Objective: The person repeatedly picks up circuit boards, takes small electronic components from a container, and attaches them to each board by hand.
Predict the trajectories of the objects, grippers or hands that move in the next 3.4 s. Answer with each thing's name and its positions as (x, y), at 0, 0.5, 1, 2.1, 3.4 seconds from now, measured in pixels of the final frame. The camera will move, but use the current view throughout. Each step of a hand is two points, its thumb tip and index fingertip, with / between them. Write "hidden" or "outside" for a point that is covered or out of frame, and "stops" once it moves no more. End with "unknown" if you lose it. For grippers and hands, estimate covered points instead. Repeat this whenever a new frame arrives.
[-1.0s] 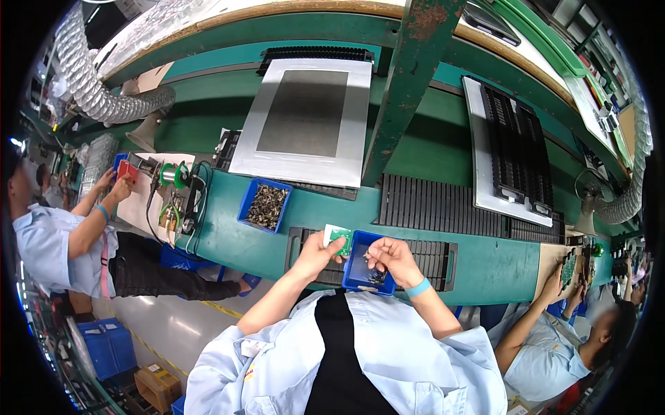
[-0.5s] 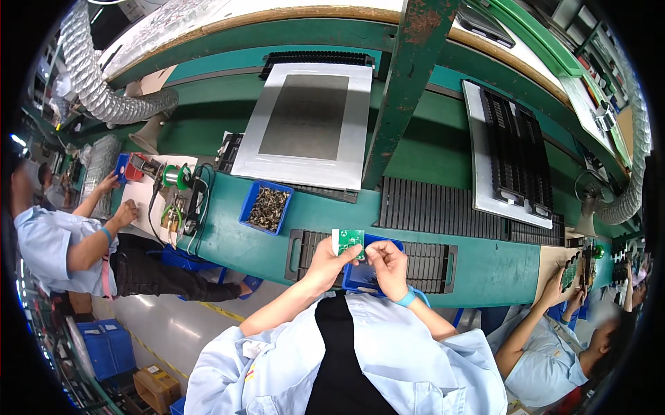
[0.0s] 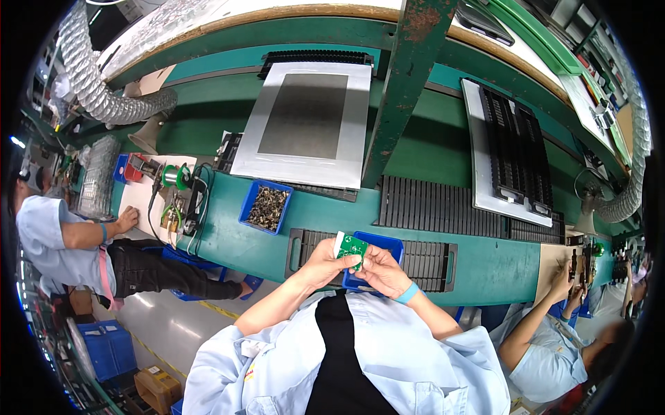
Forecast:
green circuit board with white connector: (351, 250) (250, 198) (297, 218) (349, 247) (351, 252)
left hand: (357, 258)/(357, 252) (258, 205)/(254, 204) (298, 221)/(297, 221) (355, 250)/(357, 249) (357, 263)/(356, 260)
right hand: (363, 256)/(362, 256) (375, 252)/(378, 254) (379, 252)/(380, 251) (368, 257)/(368, 254) (361, 265)/(362, 264)

